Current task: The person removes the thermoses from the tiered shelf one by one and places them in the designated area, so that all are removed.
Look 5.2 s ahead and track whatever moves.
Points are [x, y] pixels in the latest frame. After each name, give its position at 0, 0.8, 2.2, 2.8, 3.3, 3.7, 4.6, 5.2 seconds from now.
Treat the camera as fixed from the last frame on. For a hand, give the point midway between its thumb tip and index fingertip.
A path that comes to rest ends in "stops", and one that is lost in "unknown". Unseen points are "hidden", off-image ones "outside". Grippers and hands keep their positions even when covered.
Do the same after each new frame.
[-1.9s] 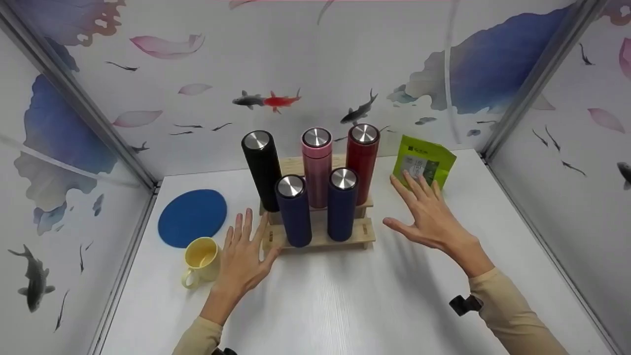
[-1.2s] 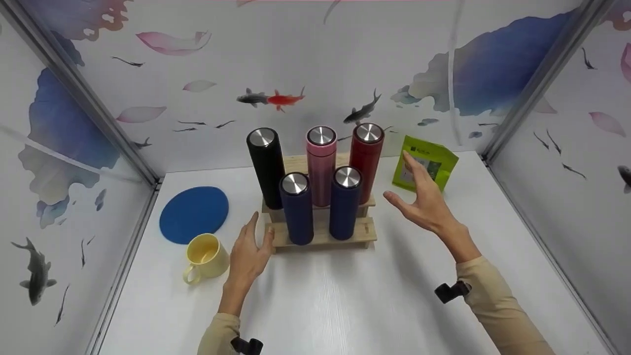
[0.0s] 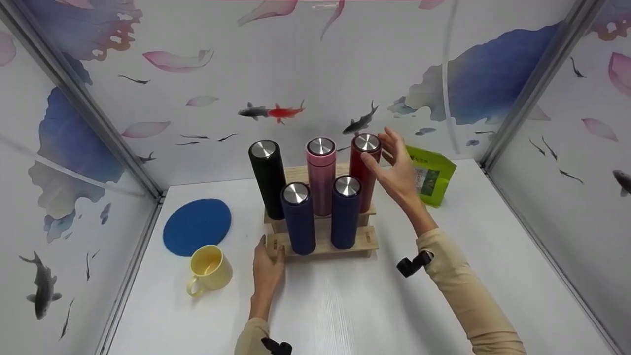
red thermos: [364, 169] [364, 170] [425, 178] [460, 184] [486, 191] [489, 199] stops
right hand: [379, 144] [369, 148] [442, 152] [478, 155] [506, 165] [511, 174] [514, 160] [484, 142]

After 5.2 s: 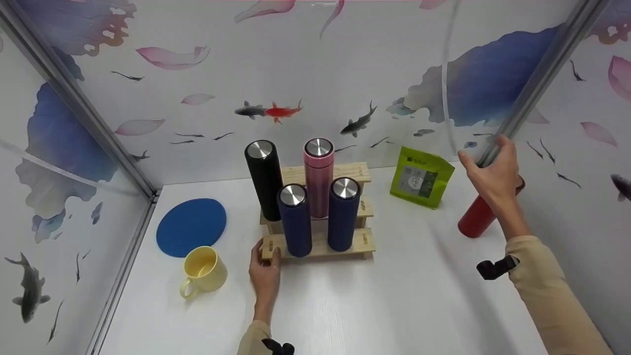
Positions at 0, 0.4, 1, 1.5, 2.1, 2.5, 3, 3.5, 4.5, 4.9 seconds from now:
pink thermos: [319, 177] [319, 177] [319, 177] [319, 177] [319, 177] [319, 177] [320, 177] [337, 170] [383, 170] [404, 172]
right hand: [484, 145] [465, 136] [417, 131] [377, 130] [333, 139] [320, 151] [321, 155] [342, 149] [394, 141] [414, 143]

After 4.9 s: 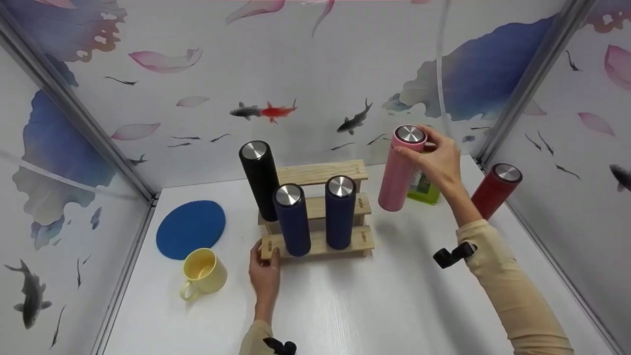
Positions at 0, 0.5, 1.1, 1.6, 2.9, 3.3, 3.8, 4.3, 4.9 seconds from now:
pink thermos: [400, 169] [421, 177] [433, 187] [440, 194] [444, 202] stops
right hand: [409, 139] [430, 147] [447, 160] [454, 170] [463, 177] [461, 164] [451, 147] [422, 134] [380, 122]

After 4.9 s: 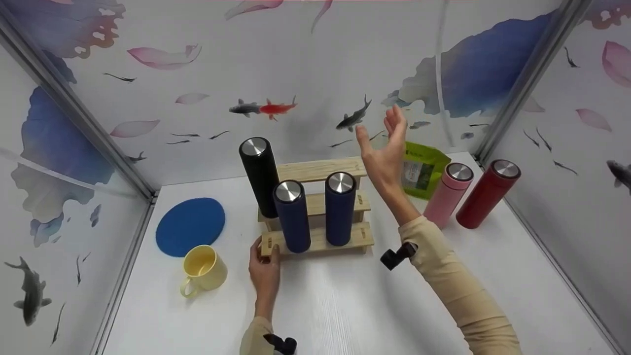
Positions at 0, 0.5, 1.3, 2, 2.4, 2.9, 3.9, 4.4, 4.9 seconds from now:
black thermos: [261, 177] [261, 177] [261, 177] [260, 178] [263, 179] [279, 170] [322, 159] [340, 151] [364, 148]
right hand: [380, 118] [338, 115] [274, 132] [256, 153] [260, 157] [280, 149] [328, 132] [350, 123] [375, 117]

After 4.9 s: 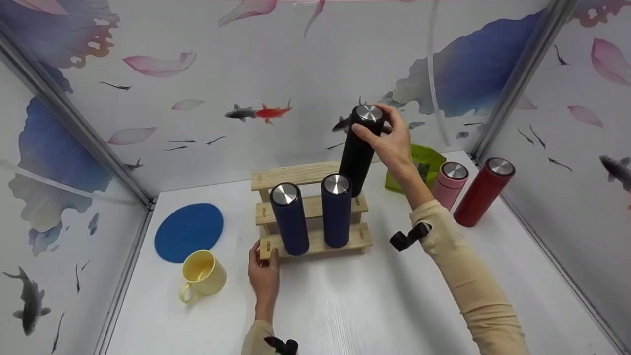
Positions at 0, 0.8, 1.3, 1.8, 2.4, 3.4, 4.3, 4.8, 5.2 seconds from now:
black thermos: [359, 150] [392, 160] [400, 180] [405, 193] [403, 198] [403, 186] stops
dark blue thermos: [336, 210] [336, 210] [336, 210] [336, 210] [336, 210] [336, 210] [339, 210] [357, 212] [375, 215]
right hand: [369, 118] [405, 125] [409, 151] [412, 170] [411, 176] [361, 176] [337, 188] [356, 189] [374, 191]

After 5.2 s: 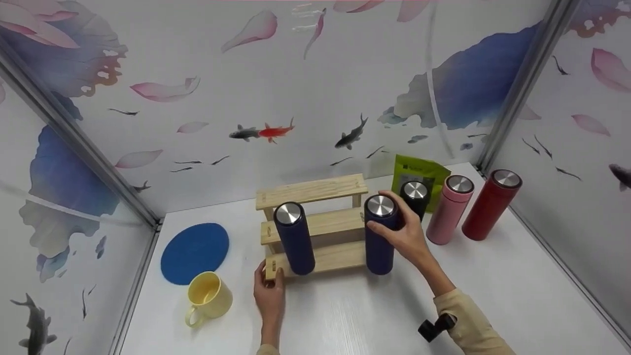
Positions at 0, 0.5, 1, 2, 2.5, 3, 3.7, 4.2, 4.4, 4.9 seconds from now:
dark blue thermos: [380, 235] [402, 241] [430, 246] [475, 244] [495, 240] [509, 237] [510, 237] [504, 240] stops
right hand: [379, 208] [404, 212] [434, 216] [484, 215] [507, 215] [524, 212] [529, 210] [542, 192] [534, 183] [486, 174]

